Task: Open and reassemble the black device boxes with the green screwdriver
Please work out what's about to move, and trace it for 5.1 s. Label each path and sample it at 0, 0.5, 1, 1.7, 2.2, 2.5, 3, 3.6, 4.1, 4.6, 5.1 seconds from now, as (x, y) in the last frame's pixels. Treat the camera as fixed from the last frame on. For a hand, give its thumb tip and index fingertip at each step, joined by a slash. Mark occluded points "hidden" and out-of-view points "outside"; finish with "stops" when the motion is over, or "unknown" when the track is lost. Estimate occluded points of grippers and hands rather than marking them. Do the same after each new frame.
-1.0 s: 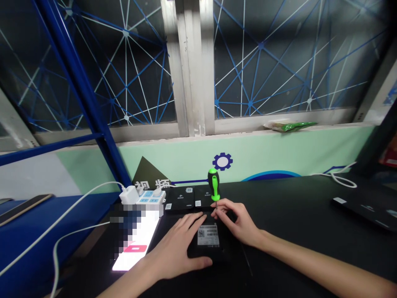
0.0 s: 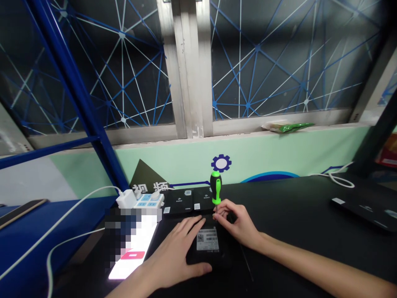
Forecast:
lime green and black screwdriver: (216, 195) (215, 196) (219, 196) (220, 199) (218, 198) (220, 197) (226, 192) (225, 192) (219, 198) stops

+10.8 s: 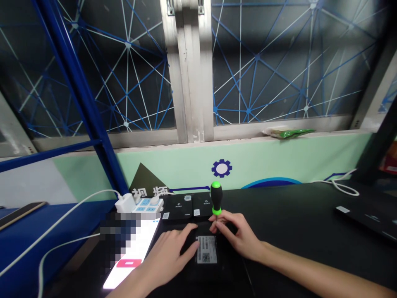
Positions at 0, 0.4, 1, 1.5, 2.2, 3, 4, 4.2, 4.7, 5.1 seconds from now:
lime green and black screwdriver: (216, 204) (218, 205) (216, 203) (219, 204) (224, 200) (221, 202) stops
black device box with labels: (207, 252) (207, 252) (207, 253) (207, 252) (207, 245) stops
left hand: (196, 241)/(198, 228) (197, 241)/(197, 228) (196, 242)/(197, 228) (196, 242)/(197, 228) (193, 236)/(179, 250) (195, 240)/(178, 254) (195, 241)/(180, 255) stops
right hand: (217, 224)/(213, 227) (215, 224)/(214, 225) (216, 223)/(213, 225) (216, 224)/(216, 224) (220, 220)/(218, 220) (219, 222)/(219, 225) (218, 219)/(217, 225) (221, 219)/(214, 222) (215, 220)/(218, 224) (219, 219)/(215, 222)

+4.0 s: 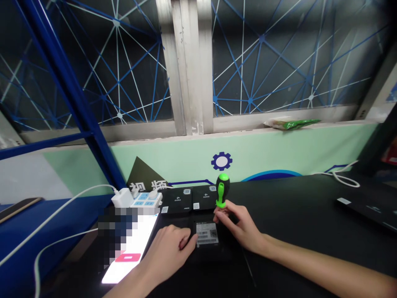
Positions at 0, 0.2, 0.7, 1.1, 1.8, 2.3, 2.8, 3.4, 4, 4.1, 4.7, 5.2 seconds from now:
lime green and black screwdriver: (221, 198) (223, 198) (222, 197) (221, 197) (220, 197) (219, 198) (217, 196) (219, 194) (220, 195) (223, 193) (247, 188) (251, 210)
right hand: (218, 214)/(217, 220) (221, 214)/(214, 217) (215, 215)/(218, 219) (219, 213)/(215, 217) (217, 214)/(217, 215) (217, 215)/(217, 216) (218, 214)/(215, 213) (217, 214)/(218, 213) (219, 213)/(214, 212) (220, 211)/(215, 209) (242, 208)/(240, 206) (244, 193)/(242, 203)

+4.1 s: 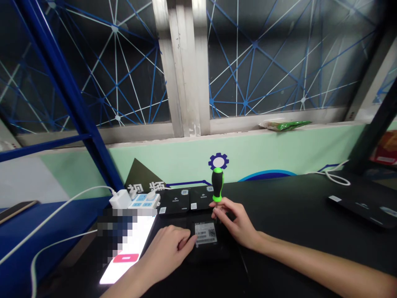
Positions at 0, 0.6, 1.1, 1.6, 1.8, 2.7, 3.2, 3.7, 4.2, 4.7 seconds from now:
lime green and black screwdriver: (217, 192) (241, 187) (245, 208) (251, 217) (252, 224) (254, 238) (254, 241) (258, 253) stops
small dark green screwdriver: (243, 260) (243, 260) (243, 260) (243, 260) (243, 260) (243, 260) (243, 260) (236, 238) (241, 241) (242, 241)
right hand: (216, 210)/(211, 209) (236, 207)/(235, 205) (239, 192)/(237, 202) (238, 199)/(236, 183) (237, 206)/(233, 191) (241, 219)/(238, 207) (237, 211)/(235, 203) (230, 225)/(221, 210) (233, 222)/(227, 216) (233, 219)/(227, 213)

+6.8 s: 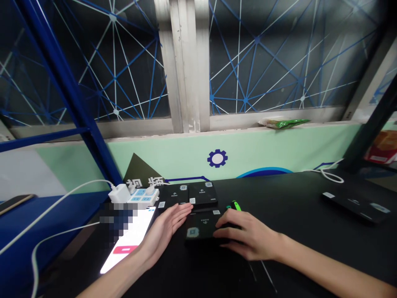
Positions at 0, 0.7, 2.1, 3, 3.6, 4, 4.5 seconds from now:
black device box with labels: (205, 225) (203, 235) (204, 230) (208, 233) (206, 236) (205, 235) (211, 215)
left hand: (178, 204)/(192, 205) (182, 207)/(189, 208) (187, 215)/(190, 200) (190, 219)/(193, 203) (182, 224)/(193, 205) stops
right hand: (225, 245)/(215, 237) (226, 253)/(211, 237) (222, 264)/(208, 228) (222, 264)/(203, 226) (201, 271)/(193, 219) (199, 270)/(191, 219) (210, 244)/(196, 201)

